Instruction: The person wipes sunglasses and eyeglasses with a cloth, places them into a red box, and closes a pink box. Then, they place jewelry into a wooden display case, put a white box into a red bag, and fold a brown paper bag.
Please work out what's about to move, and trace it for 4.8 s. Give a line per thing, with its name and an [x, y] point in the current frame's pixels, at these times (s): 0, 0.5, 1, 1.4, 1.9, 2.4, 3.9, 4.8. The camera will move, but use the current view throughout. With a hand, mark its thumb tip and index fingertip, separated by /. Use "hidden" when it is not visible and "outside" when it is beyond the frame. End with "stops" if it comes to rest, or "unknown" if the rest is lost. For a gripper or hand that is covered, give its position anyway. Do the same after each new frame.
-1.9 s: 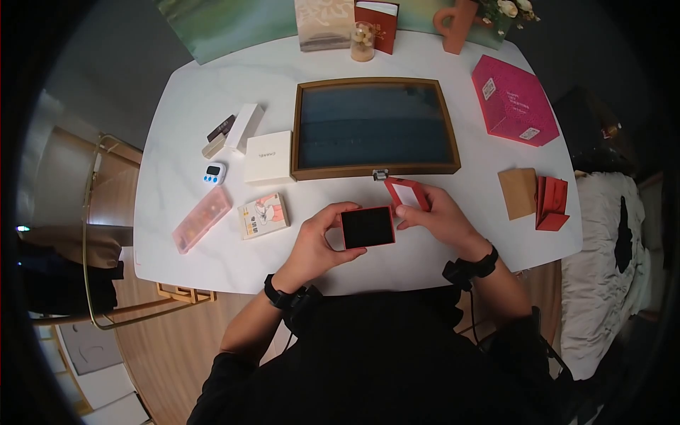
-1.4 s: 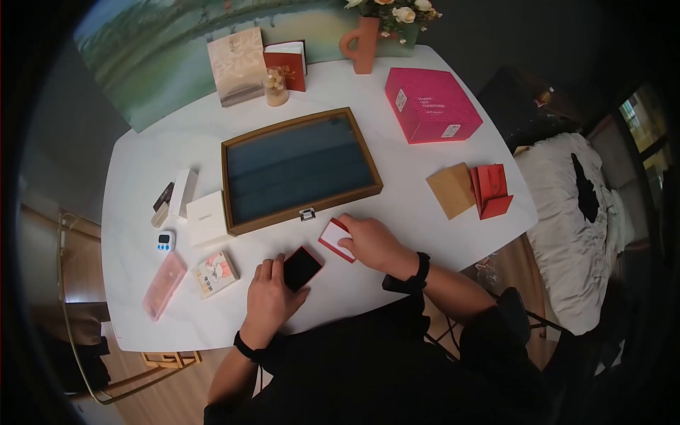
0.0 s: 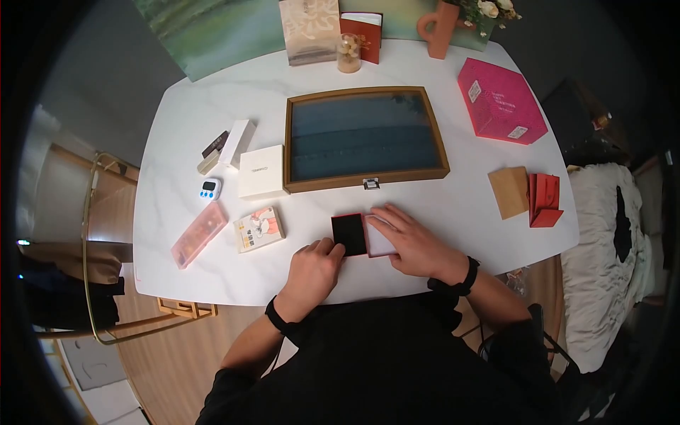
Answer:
red gift box lid with bow: [380, 236] [409, 233] stops
red gift box base with black lining: [348, 235] [348, 237] [353, 239] [378, 233] [388, 219] [388, 219] [388, 219] [380, 229]
translucent pink organizer case: [200, 234] [200, 234] [204, 234] [223, 250] [323, 233] [317, 246] [314, 247] [321, 239]
left hand: [340, 261]/[337, 257] [277, 251]/[269, 238] [200, 260]/[187, 241] [208, 283]/[194, 251] [313, 262]/[299, 233] [287, 270]/[281, 245] [262, 234]/[260, 219] [285, 271]/[278, 256]
right hand: [396, 252]/[371, 220] [374, 258]/[366, 214] [362, 264]/[343, 221] [386, 259]/[372, 214] [349, 265]/[331, 223] [345, 255]/[326, 224] [347, 255]/[322, 224] [374, 248]/[365, 218]

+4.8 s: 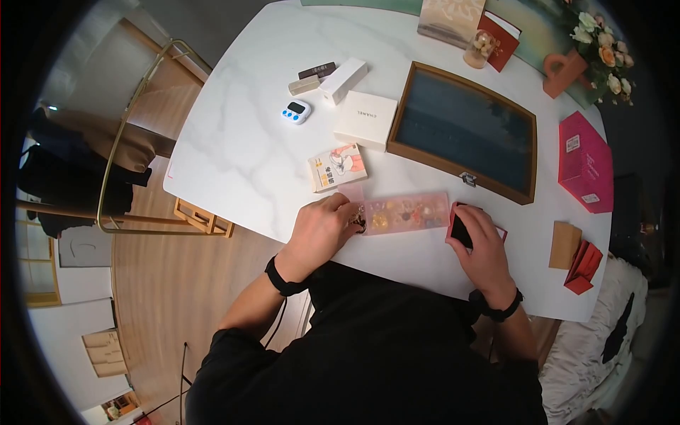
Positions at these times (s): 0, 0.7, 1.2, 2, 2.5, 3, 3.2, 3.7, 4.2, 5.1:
red gift box base with black lining: [462, 226] [464, 226] [462, 234] [427, 256] stops
gold brooch: hidden hidden [357, 207] [372, 216] [427, 250] [412, 231] [417, 232] [362, 229] [419, 259] [428, 259]
black and silver jewelry bunch: [360, 223] [360, 216] [355, 213] [379, 226] [432, 252] [440, 247] [440, 249] [432, 253] [459, 235] [460, 243]
left hand: [354, 227]/[355, 209] [354, 224]/[358, 201] [352, 219]/[357, 198] [369, 233]/[376, 209] [429, 267]/[434, 247] [413, 239]/[413, 231] [412, 236]/[418, 225] [357, 229]/[360, 220] [414, 253]/[420, 247] [421, 251]/[424, 249]
right hand: [450, 241]/[458, 210] [459, 249]/[475, 204] [456, 258]/[474, 212] [423, 282]/[432, 237] [433, 254]/[425, 249] [448, 240]/[437, 236] [447, 243]/[437, 238] [436, 255]/[434, 244] [465, 237]/[466, 228] [465, 244]/[467, 235]

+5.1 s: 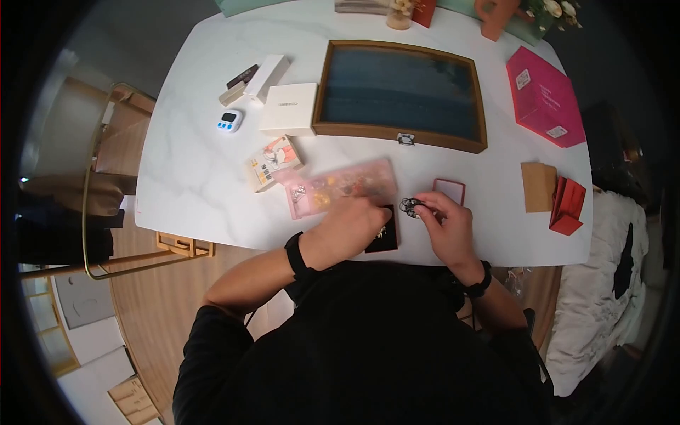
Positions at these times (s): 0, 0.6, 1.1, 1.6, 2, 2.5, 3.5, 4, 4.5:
red gift box lid with bow: [448, 193] [448, 193] [448, 193] [438, 200] [439, 204] [389, 212] [380, 230] [382, 228] [390, 228]
black and silver jewelry bunch: [410, 207] [368, 212] [297, 198] stops
left hand: [372, 224]/[376, 223] [357, 218]/[357, 205] [283, 200]/[283, 191] [290, 199]/[295, 190] [299, 204]/[299, 194] [386, 251]/[381, 180] [365, 253]/[379, 202] [368, 252]/[381, 205] [361, 244]/[367, 206]
right hand: [417, 207]/[416, 198] [369, 217]/[362, 206] [374, 209]/[367, 191] [430, 216]/[434, 168] [434, 226]/[432, 174] [391, 271]/[401, 156] [395, 255]/[390, 201] [397, 254]/[391, 201] [400, 254]/[399, 201]

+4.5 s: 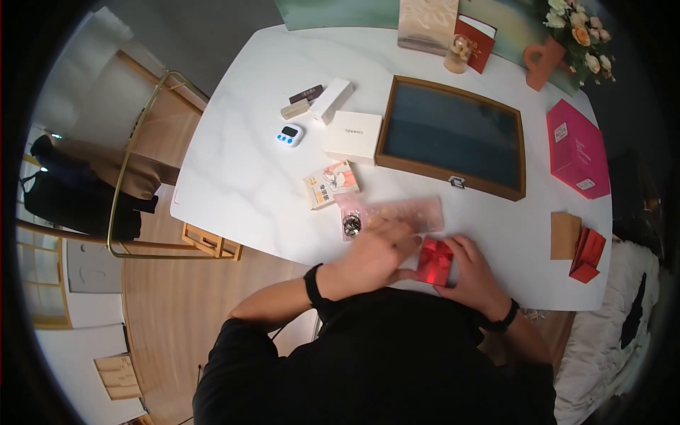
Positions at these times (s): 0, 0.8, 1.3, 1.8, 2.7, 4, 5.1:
red gift box lid with bow: [435, 261] [494, 226] [493, 225] [498, 227] [504, 222] stops
small illustrated carton: [331, 184] [330, 182] [326, 175] [329, 169] stops
white square Chanel box lid: [353, 135] [353, 135] [353, 135] [360, 135] [353, 118] [351, 136] [449, 269]
white square box base: hidden hidden hidden hidden [355, 146] hidden [411, 270]
left hand: [408, 273]/[421, 239] [321, 206]/[315, 167] [321, 193]/[312, 157] [347, 164]/[369, 109] [344, 143]/[361, 86] [354, 151]/[361, 114] [402, 296]/[420, 239]
right hand: [438, 286]/[445, 238] [493, 250]/[514, 210] [491, 248]/[500, 220] [490, 246]/[502, 217] [455, 249]/[473, 214] unknown

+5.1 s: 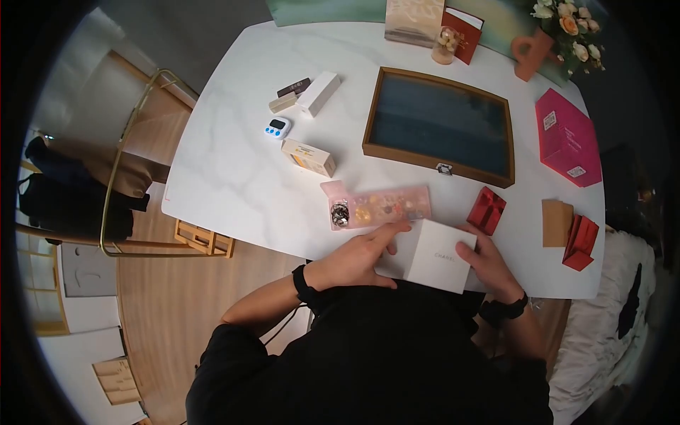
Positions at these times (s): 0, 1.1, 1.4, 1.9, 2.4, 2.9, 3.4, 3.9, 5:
black and silver jewelry bunch: [340, 214] [340, 214] [340, 214] [340, 214] [338, 203] [337, 201] [338, 202] [359, 202] [414, 243]
white square Chanel box lid: [439, 256] [422, 247] [427, 245] [493, 222] [491, 214] [496, 217] [495, 219] [493, 220] hidden
white square box base: [399, 258] [397, 248] [395, 249] [419, 246] stops
left hand: [392, 285]/[408, 226] [392, 273]/[407, 208] [392, 273]/[407, 209] [381, 269]/[388, 215] [334, 214]/[330, 197] [333, 209]/[332, 195] [334, 208]/[333, 197] [354, 210]/[351, 198] [401, 242]/[408, 235]
right hand: [455, 244]/[451, 231] [418, 278]/[415, 223] [428, 276]/[424, 219] [480, 242]/[507, 191] [481, 240]/[510, 189] [484, 244]/[515, 197] unknown

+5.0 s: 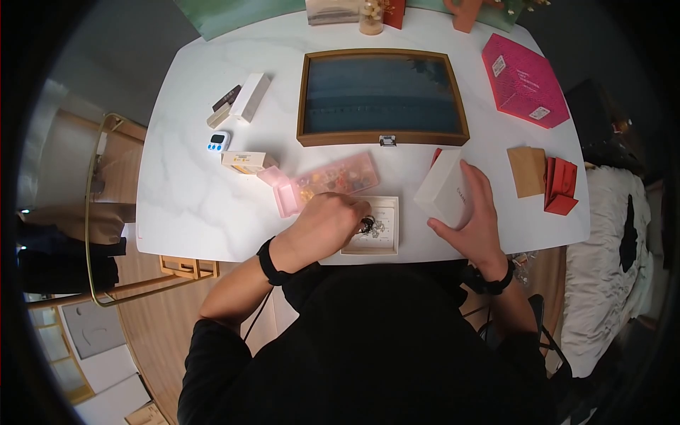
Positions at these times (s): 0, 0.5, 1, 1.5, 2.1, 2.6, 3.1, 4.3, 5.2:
translucent pink organizer case: [327, 182] [327, 182] [327, 182] [327, 182] [324, 185] [319, 186] [306, 195] [283, 103] [286, 97]
white square Chanel box lid: hidden [436, 193] [371, 223] [365, 231] [376, 222] [379, 221] [387, 232] stops
white square box base: [372, 226] [372, 226] [348, 227] [344, 239] hidden hidden hidden hidden hidden
red paper gift bag: [561, 186] [561, 186] [561, 186] [561, 186] [561, 186] [561, 186] [561, 186] [564, 185] [589, 178]
left hand: [356, 227]/[362, 218] [350, 205]/[350, 198] [336, 223]/[343, 213] [344, 224]/[344, 212] [290, 215]/[282, 194] [297, 218]/[285, 185] [282, 234]/[270, 190] [283, 140]/[264, 101] [315, 179]/[316, 140]

